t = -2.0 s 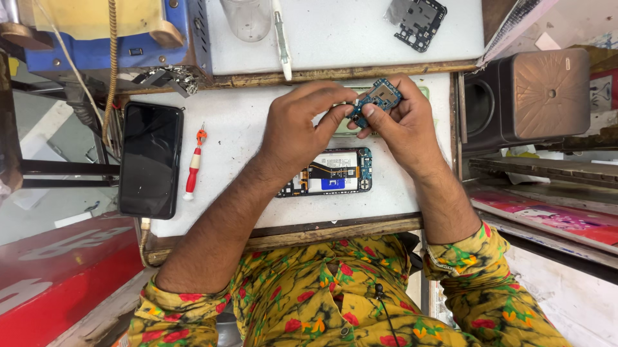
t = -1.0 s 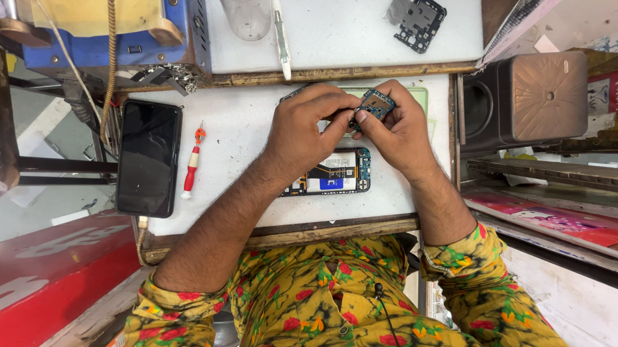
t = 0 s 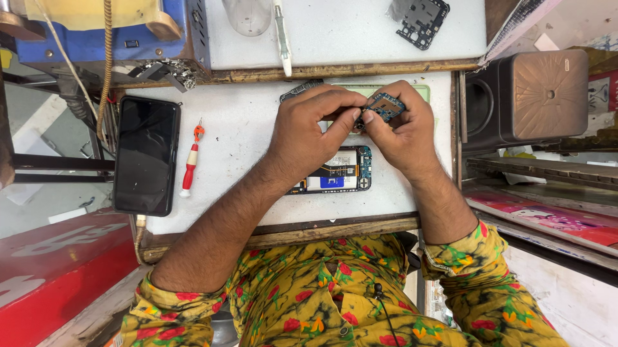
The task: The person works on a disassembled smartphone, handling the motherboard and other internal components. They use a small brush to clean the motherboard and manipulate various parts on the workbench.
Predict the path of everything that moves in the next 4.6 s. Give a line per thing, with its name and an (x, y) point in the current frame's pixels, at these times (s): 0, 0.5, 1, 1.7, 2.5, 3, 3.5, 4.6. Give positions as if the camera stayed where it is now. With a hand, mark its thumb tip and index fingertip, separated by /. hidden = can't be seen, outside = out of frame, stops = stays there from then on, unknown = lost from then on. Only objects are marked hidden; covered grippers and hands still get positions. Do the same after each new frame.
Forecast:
blue phone motherboard: (380, 108) (381, 108) (409, 87) (443, 64) (391, 81) (391, 84) (391, 85) (379, 108)
left hand: (357, 113)/(362, 100) (357, 110)/(360, 99) (353, 108)/(358, 87) (372, 129)/(378, 124) (347, 102)/(351, 87) (352, 105)/(355, 90) (353, 104)/(355, 92) (355, 108)/(361, 98)
right hand: (366, 112)/(374, 104) (365, 112)/(374, 102) (401, 85)/(410, 79) (457, 59)/(451, 61) (385, 85)/(400, 69) (386, 89)/(400, 71) (387, 89)/(401, 71) (369, 105)/(369, 88)

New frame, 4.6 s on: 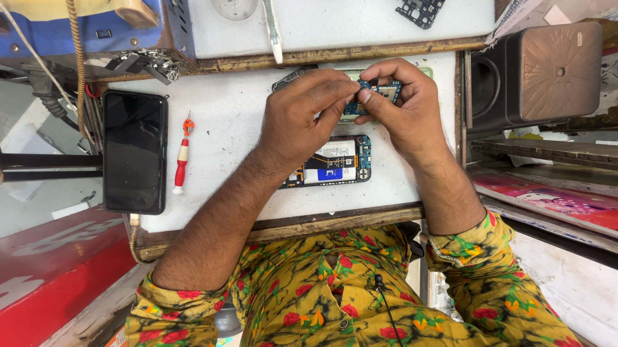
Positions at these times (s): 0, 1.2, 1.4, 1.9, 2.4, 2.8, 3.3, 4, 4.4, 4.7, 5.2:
blue phone motherboard: (375, 96) (377, 99) (375, 91) (427, 46) (415, 45) (391, 59) (373, 74) (377, 80) (378, 81) (379, 82) (372, 78)
left hand: (349, 97)/(355, 86) (351, 101)/(350, 91) (346, 89)/(348, 72) (364, 110)/(368, 101) (370, 105)/(370, 101) (333, 89)/(337, 77) (349, 96)/(351, 80) (349, 99)/(346, 72) (348, 96)/(348, 85) (351, 98)/(349, 87) (348, 95)/(347, 49)
right hand: (364, 93)/(364, 75) (365, 98)/(374, 76) (378, 83)/(387, 49) (439, 50)/(459, 12) (426, 55)/(447, 7) (397, 66)/(411, 22) (364, 87)/(375, 48) (362, 89)/(383, 58) (359, 94)/(383, 57) (362, 95)/(386, 61) (372, 88)/(380, 33)

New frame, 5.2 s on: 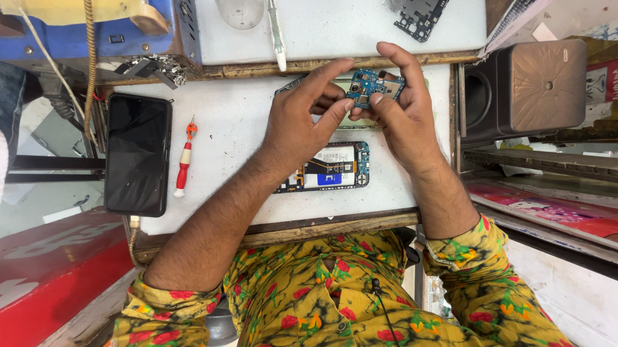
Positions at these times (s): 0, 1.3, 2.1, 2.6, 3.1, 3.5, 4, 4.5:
blue phone motherboard: (375, 89) (364, 78) (364, 83) (365, 93) (387, 99) (367, 111) (348, 129) (348, 130)
left hand: (351, 104)/(351, 61) (347, 110)/(343, 54) (347, 113)/(342, 59) (342, 106)/(350, 74) (296, 84)/(289, 50) (251, 109)/(243, 88) (142, 105)/(136, 99) (173, 102)/(159, 99)
right hand: (374, 98)/(382, 46) (381, 84)/(372, 68) (396, 84)/(373, 75) (386, 93)/(373, 81) (399, 88)/(395, 89) (373, 98)/(361, 101) (353, 121)/(341, 120) (351, 121)/(339, 119)

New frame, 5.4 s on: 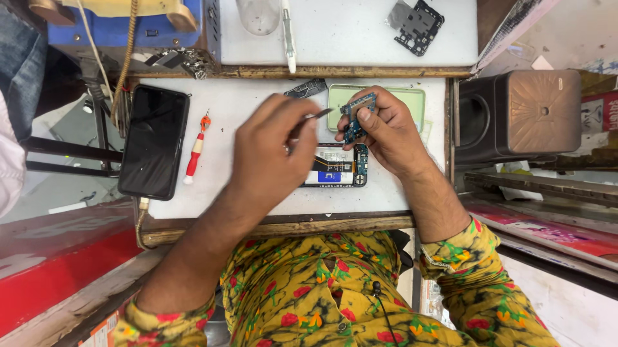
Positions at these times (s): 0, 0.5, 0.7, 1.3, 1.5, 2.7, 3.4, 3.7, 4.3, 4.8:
blue phone motherboard: (358, 117) (367, 111) (367, 109) (367, 107) (367, 106) (366, 117) (368, 115) (367, 116) (366, 115) (369, 119)
thin metal blade: (322, 114) (353, 109) (355, 107) hidden hidden (350, 112) (355, 115) stops
left hand: (306, 124)/(310, 112) (345, 122)/(346, 106) (349, 120)/(350, 100) (349, 119)/(350, 97) (348, 119)/(348, 97) (346, 116)/(349, 106) (350, 123)/(347, 114) (351, 121)/(346, 113) (351, 124)/(347, 114) (350, 121)/(350, 109)
right hand: (364, 109)/(353, 104) (376, 95)/(366, 99) (379, 97)/(370, 102) (374, 96)/(368, 99) (374, 96)/(368, 100) (364, 108)/(361, 111) (382, 106)/(367, 112) (378, 108)/(363, 111) (369, 108)/(365, 114) (368, 111)/(365, 114)

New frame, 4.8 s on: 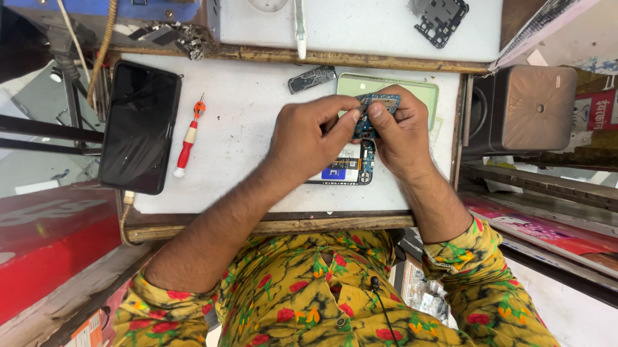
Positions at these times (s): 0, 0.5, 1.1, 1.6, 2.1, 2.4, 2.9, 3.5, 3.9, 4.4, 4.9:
blue phone motherboard: (376, 114) (377, 119) (379, 124) (379, 126) (379, 121) (383, 126) (372, 103) (370, 113) (386, 114) stops
thin metal blade: (361, 109) (363, 114) (365, 117) (365, 118) (371, 115) (370, 124) (337, 90) (358, 109) (356, 107) (363, 111) (361, 106)
left hand: (356, 116)/(357, 102) (357, 119)/(363, 114) (359, 122)/(366, 120) (357, 122)/(365, 121) (361, 123)/(367, 121) (360, 130)/(370, 124) (334, 100)/(334, 98) (354, 110)/(354, 97) (353, 110)/(351, 99) (358, 116)/(359, 100) (355, 112)/(354, 99)
right hand: (376, 105)/(370, 108) (377, 109)/(366, 106) (377, 112)/(366, 114) (376, 113)/(366, 114) (401, 107)/(373, 105) (406, 101)/(377, 112) (375, 104)/(376, 91) (355, 117)/(362, 105) (365, 118)/(377, 106) (370, 121)/(373, 106) (364, 122)/(371, 109)

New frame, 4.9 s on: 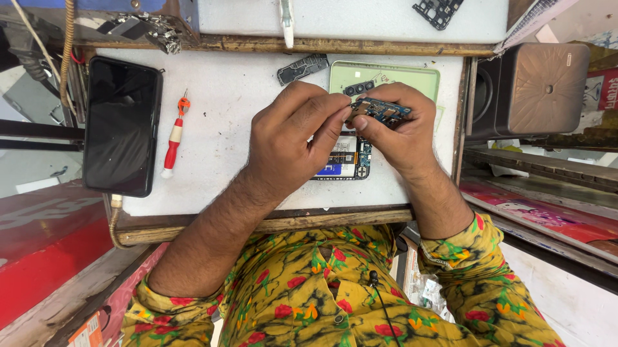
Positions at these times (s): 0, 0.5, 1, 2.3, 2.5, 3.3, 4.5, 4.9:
blue phone motherboard: (379, 111) (379, 110) (378, 113) (369, 115) (368, 118) (368, 121) (373, 131) (372, 134)
thin metal blade: (351, 106) (352, 102) (350, 108) (340, 106) (340, 110) (341, 112) (347, 132) (346, 136)
left hand: (346, 113)/(343, 99) (344, 109)/(342, 103) (342, 113)/(339, 113) (328, 113)/(334, 98) (331, 114)/(333, 101) (336, 114)/(338, 104) (340, 133)/(344, 126) (339, 137)/(343, 131)
right hand: (356, 121)/(364, 105) (367, 109)/(364, 103) (364, 109)/(362, 106) (352, 113)/(354, 107) (350, 117)/(354, 109) (351, 118)/(356, 112) (353, 136)/(359, 130) (354, 142)/(359, 135)

